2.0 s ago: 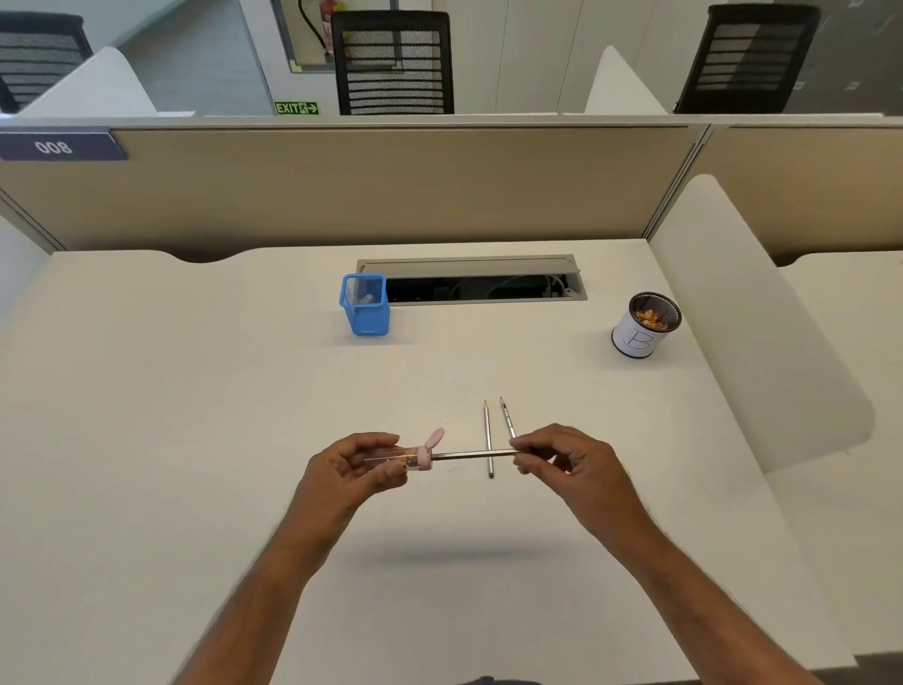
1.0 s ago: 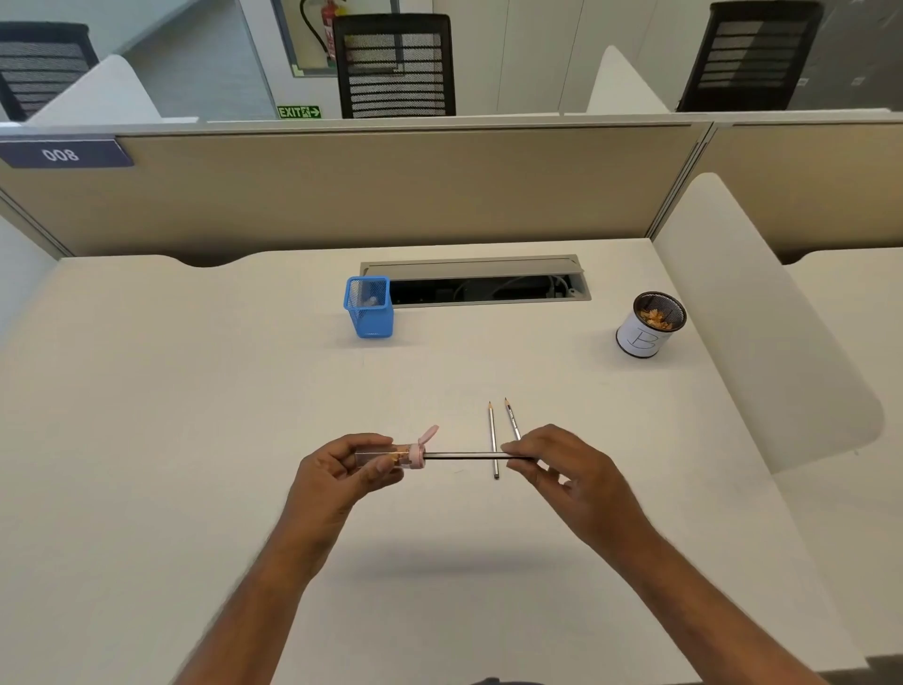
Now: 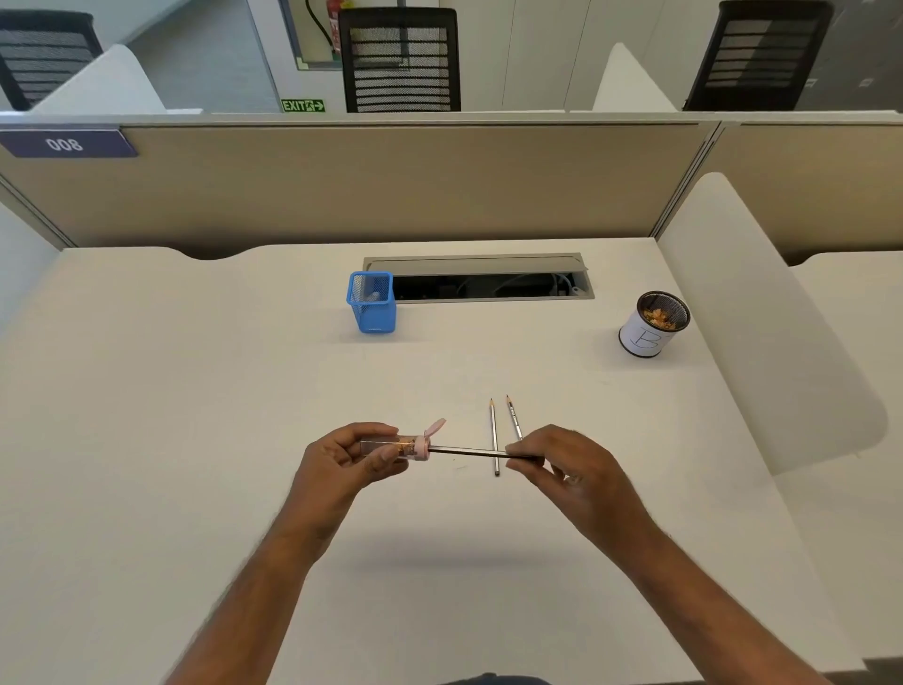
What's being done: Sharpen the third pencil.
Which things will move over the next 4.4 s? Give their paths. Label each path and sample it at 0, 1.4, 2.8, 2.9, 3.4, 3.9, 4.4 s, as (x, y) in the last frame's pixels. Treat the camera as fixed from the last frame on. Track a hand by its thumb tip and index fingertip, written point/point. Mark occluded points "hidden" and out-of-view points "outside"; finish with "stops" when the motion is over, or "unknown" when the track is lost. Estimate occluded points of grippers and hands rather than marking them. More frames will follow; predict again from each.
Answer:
left hand: (397, 443)/(395, 430) (408, 448)/(407, 436) (402, 444)/(401, 434) (401, 442)/(400, 432) (410, 453)/(406, 440) (405, 449)/(403, 436) (406, 459)/(404, 445)
right hand: (515, 458)/(511, 450) (508, 441)/(496, 459) (507, 464)/(502, 450) (509, 465)/(507, 456) (516, 442)/(512, 478) (516, 468)/(508, 459) (513, 458)/(506, 482)

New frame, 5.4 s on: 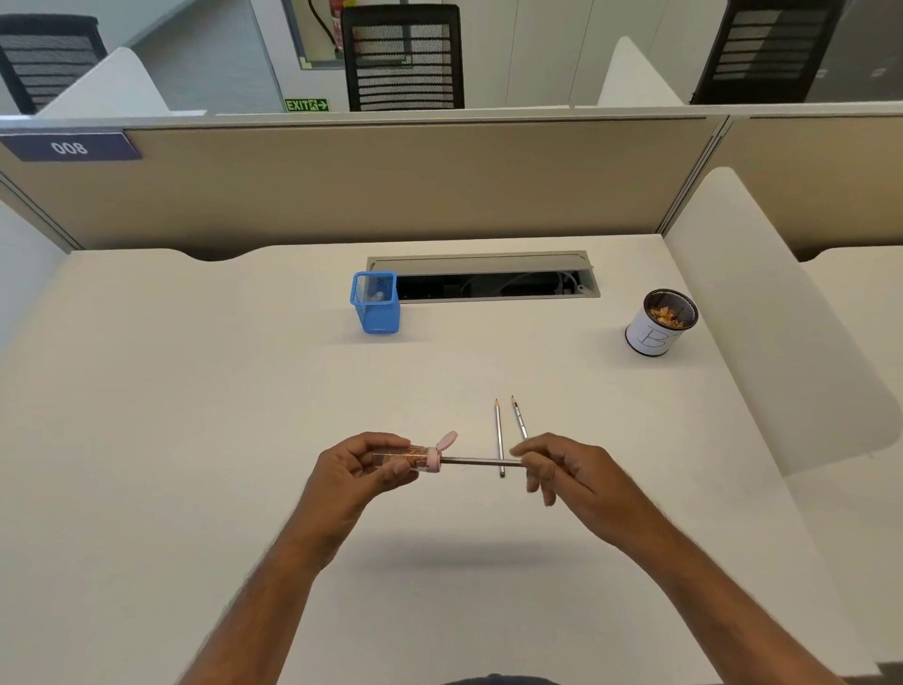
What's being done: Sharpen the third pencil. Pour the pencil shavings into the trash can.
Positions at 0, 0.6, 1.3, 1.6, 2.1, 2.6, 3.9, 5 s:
pink and clear pencil sharpener: (419, 459) (421, 459) (419, 459) (418, 470) (389, 457) (386, 461) (392, 464) (442, 462)
silver and black pencil: (480, 460) (482, 465) (480, 462) (481, 478) (498, 457) (488, 451) (470, 438) (485, 439)
left hand: (410, 458)/(408, 443) (414, 460)/(410, 443) (411, 457)/(409, 442) (411, 471)/(406, 451) (385, 462)/(380, 451) (381, 468)/(373, 462) (387, 466)/(382, 462) (432, 461)/(433, 458)
right hand: (527, 456)/(512, 459) (526, 456)/(519, 476) (517, 472)/(511, 470) (515, 463)/(519, 503) (528, 466)/(526, 492) (493, 475)/(504, 486) (467, 452)/(481, 461) (449, 466)/(456, 425)

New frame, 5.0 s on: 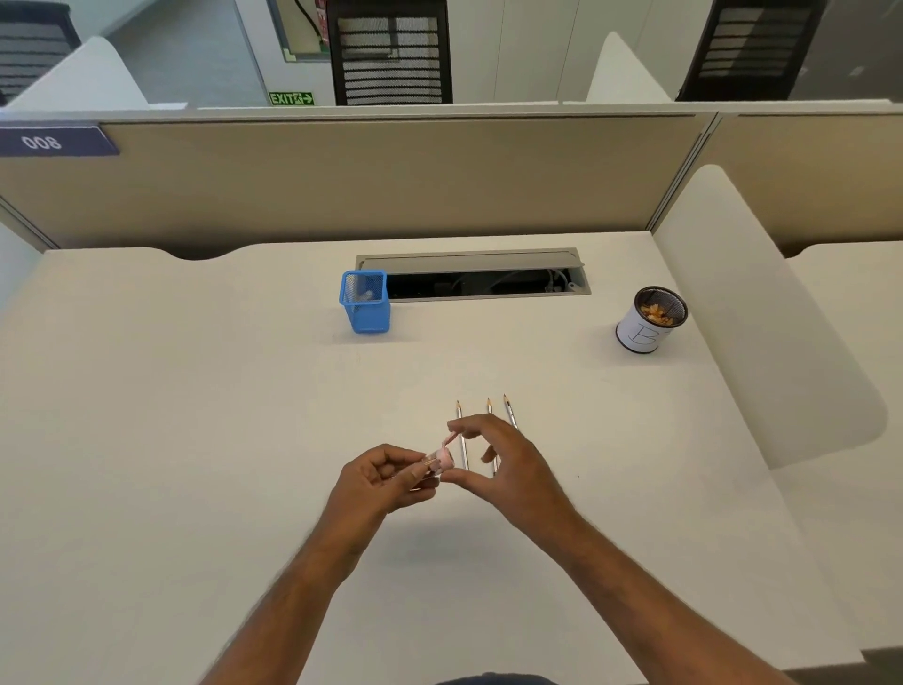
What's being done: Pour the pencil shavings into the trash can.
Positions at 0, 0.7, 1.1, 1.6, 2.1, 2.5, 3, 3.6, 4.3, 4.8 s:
pink and clear pencil sharpener: (436, 465) (473, 465) (523, 455) (606, 376) (665, 303) (687, 291) (683, 295) (686, 296) (689, 304) (697, 302)
left hand: (426, 463)/(427, 460) (473, 462)/(465, 468) (510, 456)/(518, 451) (609, 368)/(604, 366) (662, 292)/(655, 292) (680, 279)/(677, 282) (672, 283)/(671, 286) (668, 271)/(670, 269) (654, 292)/(660, 292) (661, 285)/(660, 287)
right hand: (443, 469)/(450, 427) (486, 460)/(484, 441) (530, 452)/(519, 437) (610, 379)/(614, 375) (664, 311)/(664, 296) (684, 297)/(682, 284) (681, 301)/(676, 288) (685, 306)/(684, 291) (686, 313)/(685, 298) (691, 308)/(695, 297)

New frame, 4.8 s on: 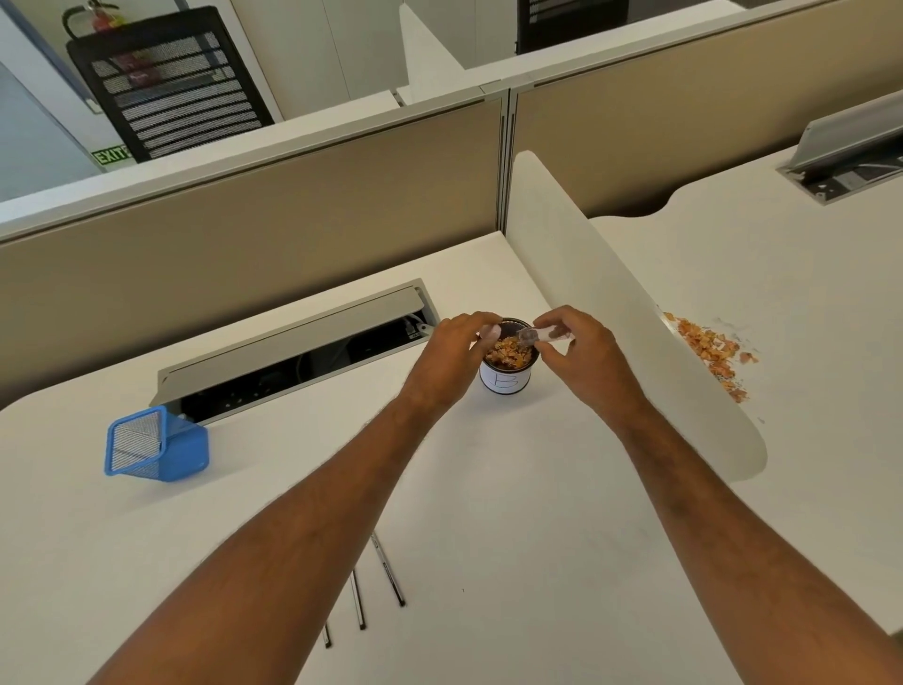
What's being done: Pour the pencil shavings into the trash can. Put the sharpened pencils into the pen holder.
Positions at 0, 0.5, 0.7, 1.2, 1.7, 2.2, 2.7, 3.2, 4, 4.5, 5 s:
pink and clear pencil sharpener: (540, 335) (509, 369) (496, 402) (430, 524) (379, 640) outside (374, 657) (440, 547) (440, 542) (419, 558) (419, 558)
silver and black pencil: (327, 633) (327, 633) (327, 633) (327, 633) (327, 633) (327, 633) (327, 633) (327, 633) (286, 620) (174, 577) (72, 436)
left hand: (492, 328)/(498, 324) (482, 359)/(492, 346) (470, 385)/(482, 368) (416, 484)/(427, 461) (382, 578)/(391, 555) (355, 626)/(371, 614) (343, 623)/(332, 604) (302, 587)/(290, 602) (298, 591)/(289, 606) (190, 567)/(179, 584) (60, 447)/(57, 452)
right hand: (537, 343)/(537, 329) (523, 377)/(527, 360) (505, 405)/(512, 386) (460, 493)/(459, 475) (415, 588)/(409, 569) (392, 637)/(392, 613) (402, 630)/(419, 616) (457, 531)/(470, 523) (457, 533)/(472, 522) (427, 569)/(430, 550) (398, 580)/(403, 579)

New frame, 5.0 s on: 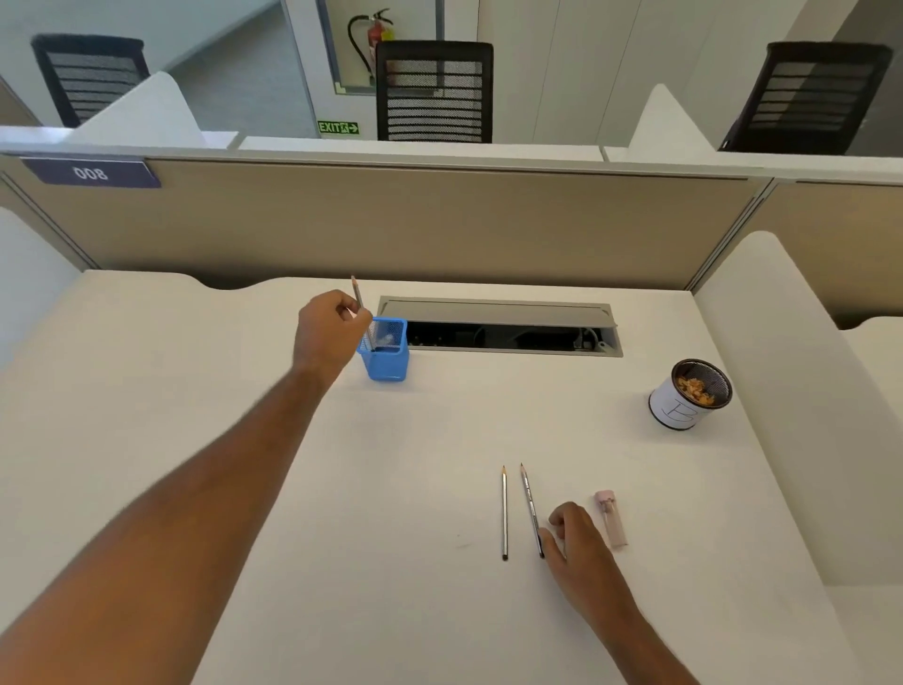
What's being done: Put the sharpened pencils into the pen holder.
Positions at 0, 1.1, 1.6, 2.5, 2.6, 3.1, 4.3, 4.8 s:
silver and black pencil: (363, 312) (377, 337) stops
silver and black pencil: (532, 510) (532, 510) (535, 500) (417, 309) (409, 302) (387, 313) (379, 336) (379, 336)
left hand: (359, 316)/(358, 318) (364, 345)/(358, 342) (398, 479)/(376, 449) stops
right hand: (544, 533)/(552, 533) (525, 510)/(549, 526) (538, 510)/(552, 527) (420, 312)/(417, 314) (412, 306)/(409, 308) (389, 314)/(393, 318) (491, 464)/(510, 479) (500, 481)/(519, 494)

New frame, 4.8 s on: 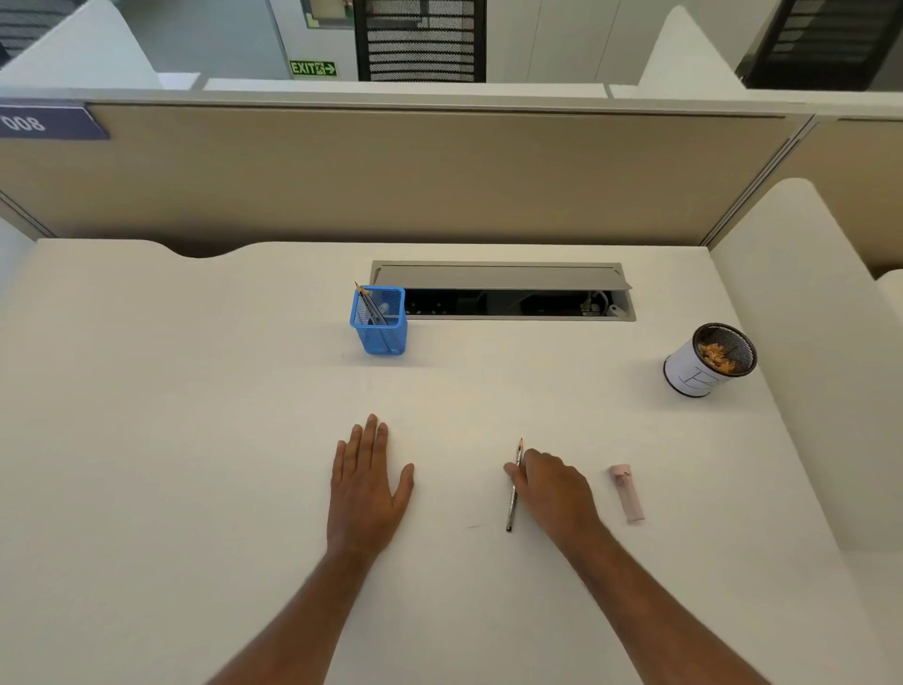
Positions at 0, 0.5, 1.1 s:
silver and black pencil: (515, 484) (492, 393) (393, 292)
right hand: (511, 459)/(530, 471) (493, 391)/(498, 396) (400, 283)/(404, 291)

